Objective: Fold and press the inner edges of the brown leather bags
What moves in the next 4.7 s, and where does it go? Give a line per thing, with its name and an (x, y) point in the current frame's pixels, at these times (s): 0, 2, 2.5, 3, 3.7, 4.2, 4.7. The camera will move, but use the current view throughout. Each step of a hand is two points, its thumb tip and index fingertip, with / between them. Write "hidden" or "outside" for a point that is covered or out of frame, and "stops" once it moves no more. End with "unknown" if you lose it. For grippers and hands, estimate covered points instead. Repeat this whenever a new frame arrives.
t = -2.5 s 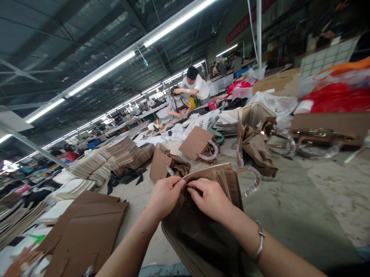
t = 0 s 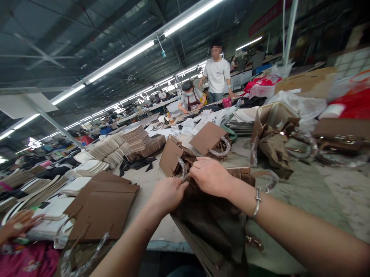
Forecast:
brown leather handbag with olive lining: (213, 222) outside (209, 244) (197, 240) (226, 206) (226, 205) (221, 207)
right hand: (193, 173)/(194, 176) outside/(266, 268) (264, 245)/(254, 232) (250, 266)/(232, 207) (282, 252)/(255, 209) (208, 208)/(204, 204) unknown

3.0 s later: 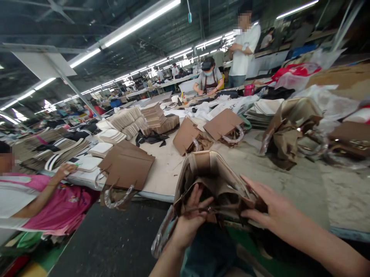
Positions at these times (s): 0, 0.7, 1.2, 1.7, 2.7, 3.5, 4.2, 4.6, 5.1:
brown leather handbag with olive lining: (213, 192) (237, 175) (235, 177) (231, 178) (232, 176) stops
left hand: (207, 214)/(198, 186) (211, 183)/(200, 164) (209, 177)/(210, 167) (209, 172)/(206, 165) (207, 169)/(205, 167) (208, 168)/(205, 168) (209, 166)/(207, 167) (220, 159)/(218, 157) (218, 152)/(215, 160)
right hand: (248, 210)/(243, 176) (273, 203)/(261, 178) (221, 177)/(219, 174) unknown

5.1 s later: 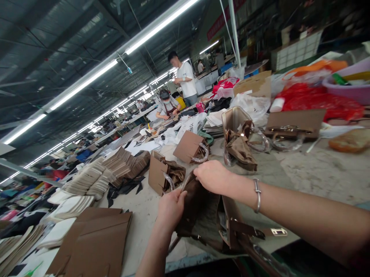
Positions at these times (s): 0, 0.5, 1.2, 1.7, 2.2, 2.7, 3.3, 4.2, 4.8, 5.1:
brown leather handbag with olive lining: (207, 214) (207, 214) (207, 209) (207, 209) (208, 207) (208, 207) (212, 209) (207, 223) (219, 240) (219, 242)
left hand: (184, 192)/(185, 202) (184, 193)/(184, 202) (186, 193)/(185, 203) (193, 191)/(190, 184) (191, 181)/(188, 184) (192, 176)/(190, 181) (191, 173)/(190, 177) unknown
right hand: (200, 177)/(201, 179) (197, 173)/(195, 172) (196, 173)/(196, 174) (194, 172)/(196, 173) (200, 171)/(200, 172) (198, 168)/(199, 168) (200, 172)/(199, 163) (243, 192)/(213, 176) (235, 197)/(212, 182) (226, 211)/(213, 191)

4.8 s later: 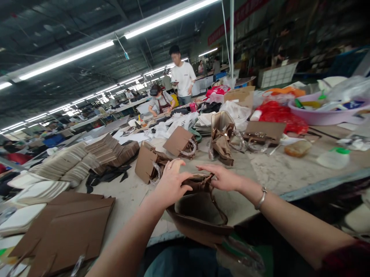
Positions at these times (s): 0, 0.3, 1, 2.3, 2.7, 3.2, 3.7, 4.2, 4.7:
brown leather handbag with olive lining: (198, 209) (197, 210) (193, 205) (190, 208) stops
left hand: (190, 186)/(192, 178) (190, 183)/(188, 185) (182, 176)/(179, 180) (175, 179)/(172, 185) (175, 177)/(171, 184) (171, 200)/(170, 178) (180, 188)/(180, 176) (179, 177)/(179, 180) (178, 176)/(177, 178)
right hand: (213, 180)/(197, 167) (206, 188)/(197, 174) (195, 177)/(191, 171) (188, 176)/(193, 179) (186, 177)/(192, 178) (183, 178)/(189, 179) (193, 180)/(199, 181) (192, 181)/(199, 181) (183, 179)/(189, 177)

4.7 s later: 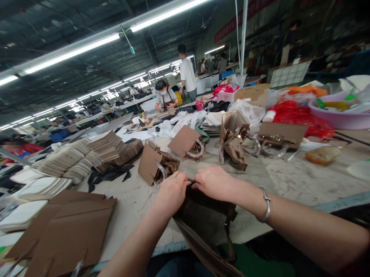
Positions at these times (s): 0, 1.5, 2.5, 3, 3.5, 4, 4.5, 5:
brown leather handbag with olive lining: (203, 223) (209, 218) (204, 219) (206, 223) (206, 223) (205, 220) (207, 222) (210, 219)
left hand: (187, 182)/(186, 184) (186, 183)/(183, 188) (184, 194)/(178, 178) (182, 191)/(181, 185) (182, 188)/(181, 191) (182, 192)/(178, 185) (178, 193)/(181, 189) (180, 188)/(180, 189)
right hand: (194, 186)/(199, 184) (193, 182)/(200, 182) (191, 178)/(193, 180) (192, 181)/(189, 179) (190, 182)/(193, 180) (188, 178)/(190, 179) (191, 181)/(195, 183) (191, 181)/(195, 182)

